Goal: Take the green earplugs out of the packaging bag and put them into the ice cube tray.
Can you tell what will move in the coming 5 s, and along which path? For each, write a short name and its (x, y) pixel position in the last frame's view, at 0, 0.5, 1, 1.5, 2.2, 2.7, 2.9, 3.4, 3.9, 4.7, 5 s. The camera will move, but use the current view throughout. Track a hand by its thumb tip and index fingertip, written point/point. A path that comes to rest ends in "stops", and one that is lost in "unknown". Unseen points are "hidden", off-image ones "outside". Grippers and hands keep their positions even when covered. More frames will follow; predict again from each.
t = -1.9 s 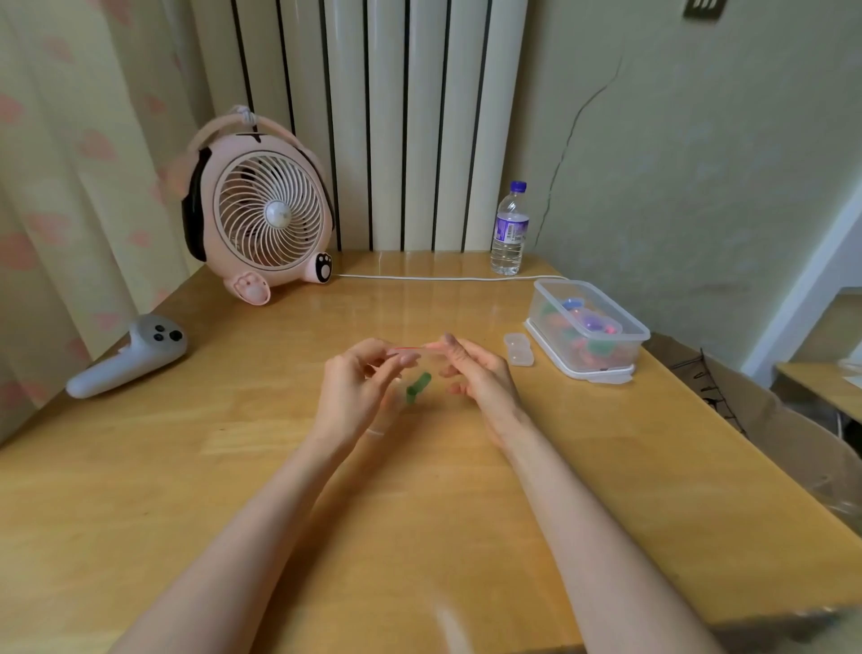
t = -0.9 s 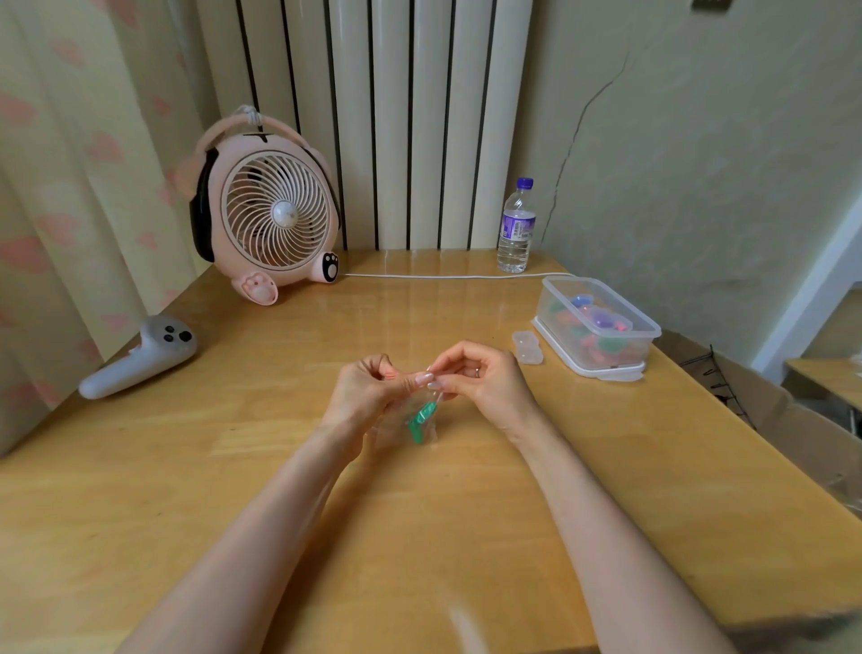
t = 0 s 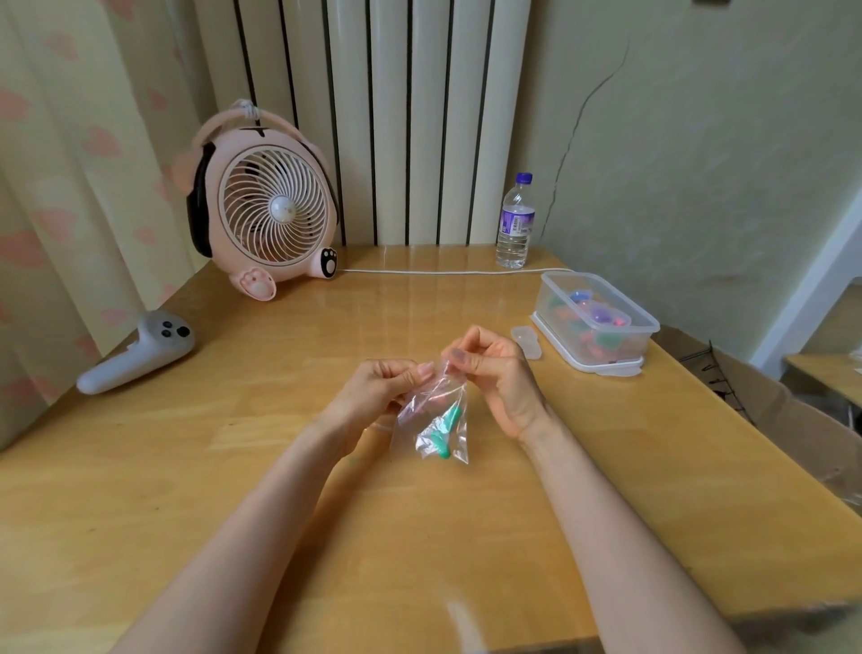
clear zip bag: (432, 415) (439, 407) (424, 375) (427, 377) (433, 375) (388, 356) (378, 378) (342, 380) stops
green foam earplug: (450, 417) (452, 412) (447, 375) (450, 360) (437, 395) (461, 437) stops
green foam earplug: (440, 444) (454, 439) (438, 378) (425, 397) (428, 399) (408, 436) stops
small clear earplug case: (531, 351) (531, 351) (531, 351) (531, 351) (531, 351) (531, 351) (531, 351) (519, 338) (437, 346) (423, 367) (428, 364)
left hand: (437, 368)/(440, 392) (426, 362)/(425, 374) (390, 356)/(386, 375) (399, 357)/(396, 380) (432, 362)/(428, 357) (367, 347)/(366, 357) (358, 363)/(317, 344) (421, 372)/(424, 367) (425, 356)/(423, 342) (445, 386)/(426, 372) (451, 384)/(431, 357)
right hand: (442, 357)/(455, 363) (436, 363)/(441, 362) (453, 372)/(451, 363) (455, 359)/(460, 358) (454, 343)/(457, 348) (468, 348)/(463, 351) (475, 366)/(469, 363) (510, 346)/(527, 334) (437, 361)/(439, 326) (431, 403)/(420, 355) (429, 396)/(423, 351)

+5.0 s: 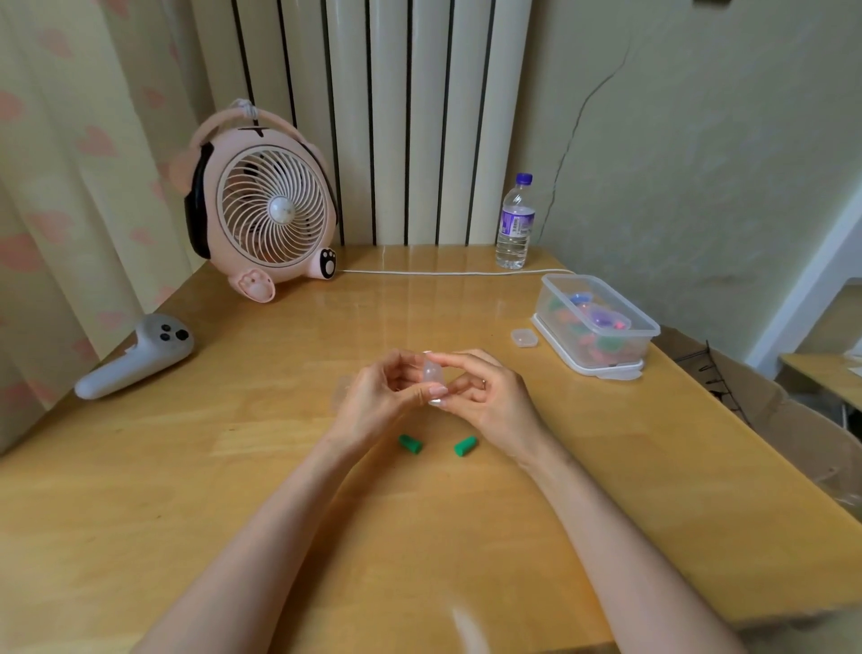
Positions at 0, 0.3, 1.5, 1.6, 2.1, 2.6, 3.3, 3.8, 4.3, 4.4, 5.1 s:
clear zip bag: (344, 386) (344, 386) (344, 386) (344, 386) (344, 386) (344, 386) (344, 386) (344, 386) (499, 386) (519, 396) outside
green foam earplug: (466, 446) (466, 446) (436, 391) (433, 397) (399, 375) (438, 405) (443, 403) (461, 395) hidden hidden hidden
green foam earplug: (409, 444) (409, 444) (409, 444) (409, 444) (412, 423) (439, 383) (443, 392) (462, 385) hidden hidden hidden
small clear earplug case: (432, 372) (442, 376) (431, 399) (429, 400) (396, 372) (431, 397) (445, 396) (463, 387) (600, 299) (595, 302) hidden
left hand: (454, 390)/(434, 362) (455, 416)/(444, 341) (444, 421)/(420, 381) (440, 421)/(418, 383) (405, 387)/(381, 361) (438, 419)/(419, 380) (422, 380)/(405, 352) (379, 367)/(375, 350) (474, 368)/(481, 352) (489, 376)/(497, 360) (713, 478)/(714, 486)
right hand: (431, 401)/(426, 356) (446, 383)/(437, 360) (438, 399)/(440, 390) (438, 401)/(438, 387) (403, 429)/(413, 421) (446, 393)/(436, 379) (447, 391)/(445, 366) (464, 382)/(464, 372) (606, 290)/(622, 280) (606, 296)/(612, 283) (841, 544)/(842, 545)

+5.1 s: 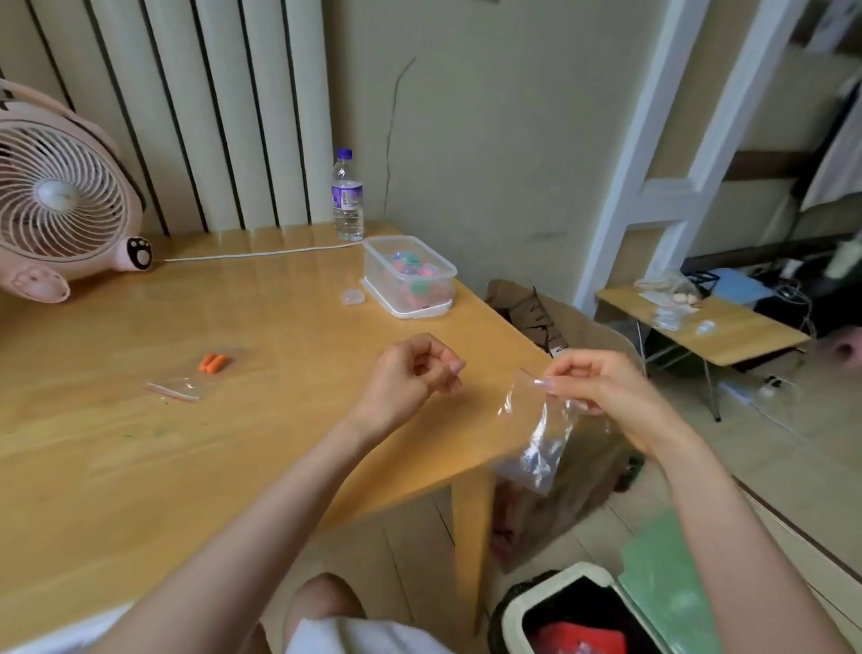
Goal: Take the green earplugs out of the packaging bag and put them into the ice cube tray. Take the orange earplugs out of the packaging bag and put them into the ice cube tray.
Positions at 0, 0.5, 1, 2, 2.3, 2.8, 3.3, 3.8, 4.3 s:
clear zip bag: (537, 432) outside outside hidden hidden hidden hidden hidden hidden
clear zip bag: (193, 376) (193, 376) (193, 376) (206, 368) (201, 356) (230, 378) (240, 385) (234, 382) (258, 370)
pair of orange earplugs: (211, 363) (211, 363) (211, 363) (213, 365) (226, 373) (249, 387) (258, 394) (253, 393) (284, 383)
left hand: (458, 364)/(457, 369) (546, 420)/(549, 417) (544, 397)/(549, 394) (203, 378)/(182, 376) (199, 335)/(189, 333) (207, 353)/(194, 344) (225, 354)/(211, 351) (220, 349)/(206, 350) (233, 362)/(221, 358)
right hand: (538, 388)/(539, 389) (643, 637)/(644, 646) (658, 451)/(653, 436) (252, 355)/(237, 344) (213, 363)/(203, 349) (222, 340)/(226, 338) (230, 359)/(229, 344) (231, 354)/(232, 346) (231, 333)/(234, 342)

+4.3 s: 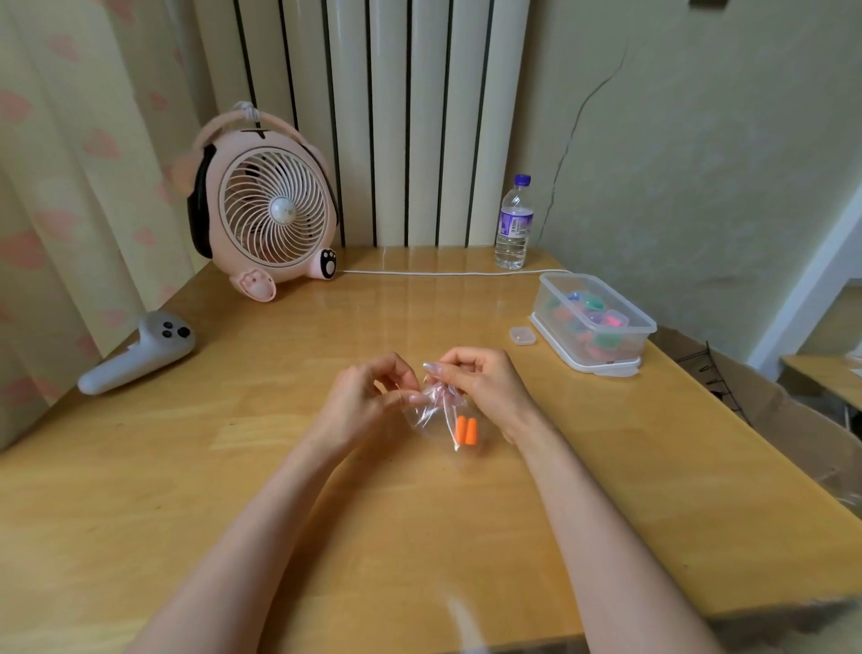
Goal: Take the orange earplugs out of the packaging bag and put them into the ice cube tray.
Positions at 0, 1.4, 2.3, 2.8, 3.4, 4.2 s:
clear zip bag: (447, 414) (414, 384) (448, 339) (459, 379) stops
pair of orange earplugs: (466, 430) (424, 382) (394, 399) stops
small clear earplug case: (521, 336) (521, 336) hidden hidden (509, 339) (406, 386)
left hand: (422, 398)/(413, 393) (374, 375)/(371, 393) (411, 422)/(395, 383) (411, 399)/(402, 378) (402, 386)/(403, 371) (424, 400)/(409, 369)
right hand: (426, 369)/(428, 379) (469, 378)/(444, 367) (489, 340)/(484, 333) (508, 341)/(493, 334) (513, 345)/(504, 335) (401, 392)/(412, 356)

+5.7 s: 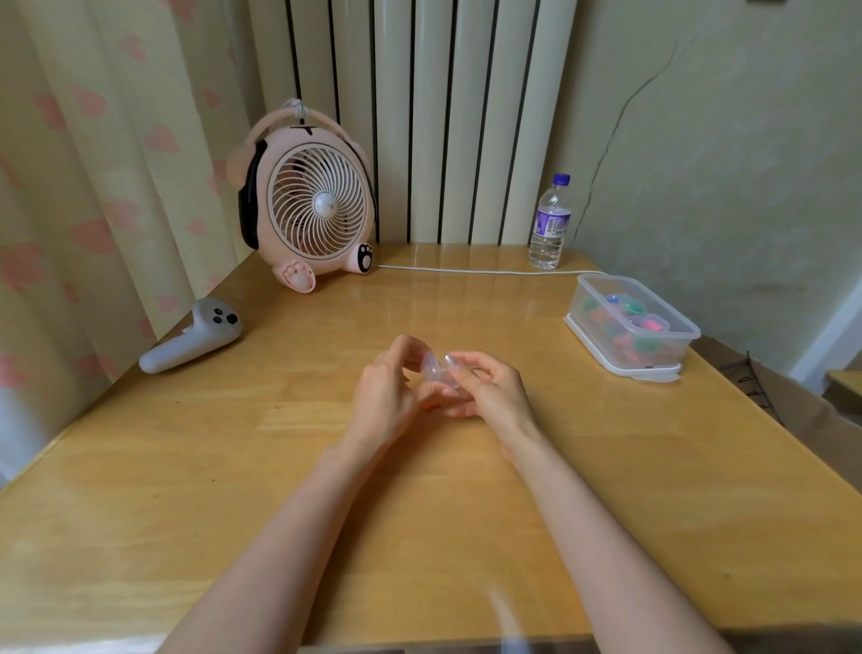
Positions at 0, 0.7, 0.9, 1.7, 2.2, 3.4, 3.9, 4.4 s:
clear zip bag: (496, 375) (496, 375) (496, 375) (496, 375) (496, 375) (646, 415) outside outside
pair of orange earplugs: hidden (440, 376) (433, 383) (439, 380) (515, 339) hidden hidden hidden
small clear earplug case: (438, 371) (422, 380) (428, 383) (441, 378) (519, 335) hidden hidden hidden
left hand: (459, 388)/(429, 362) (432, 393)/(414, 367) (440, 397)/(422, 368) (445, 395)/(444, 362) (469, 399)/(472, 396) (617, 408)/(640, 388) outside outside
right hand: (445, 366)/(444, 362) (438, 384)/(435, 374) (431, 393)/(426, 379) (443, 379)/(449, 357) (517, 332)/(528, 331) (670, 400)/(690, 399) outside outside

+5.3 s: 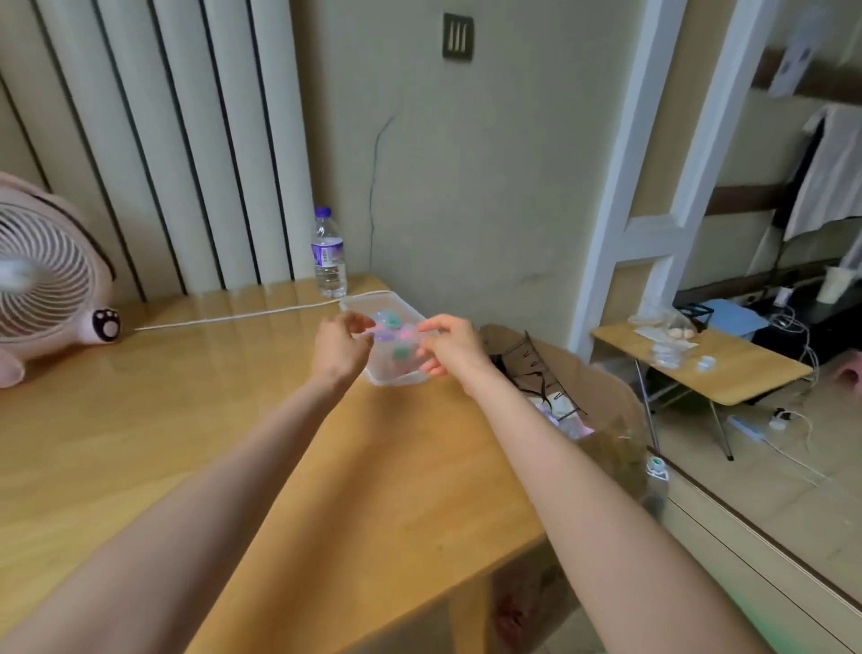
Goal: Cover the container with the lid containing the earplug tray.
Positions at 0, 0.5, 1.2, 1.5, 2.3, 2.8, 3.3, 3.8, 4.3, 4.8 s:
clear plastic food container: (392, 336) (383, 333) (277, 357) (226, 407) (218, 419) stops
clear snap-lock lid: (395, 376) (364, 367) (164, 389) (84, 337) (189, 383) (208, 385) (200, 387) (204, 387) (205, 387) (211, 382)
left hand: (364, 335)/(371, 328) (358, 366)/(352, 378) (112, 371)/(99, 371) (45, 333)/(43, 331) (168, 435)/(181, 410) (170, 418)/(153, 375) (189, 436)/(138, 378) (193, 429)/(141, 378) (212, 429)/(140, 381) (210, 423)/(143, 381)
right hand: (427, 344)/(416, 331) (374, 354)/(389, 347) (330, 371)/(334, 365) (299, 410)/(298, 398) (292, 381)/(293, 354) (310, 375)/(302, 355) (274, 367)/(294, 379) (275, 373)/(295, 357) (223, 363)/(241, 344) (231, 356)/(240, 347)

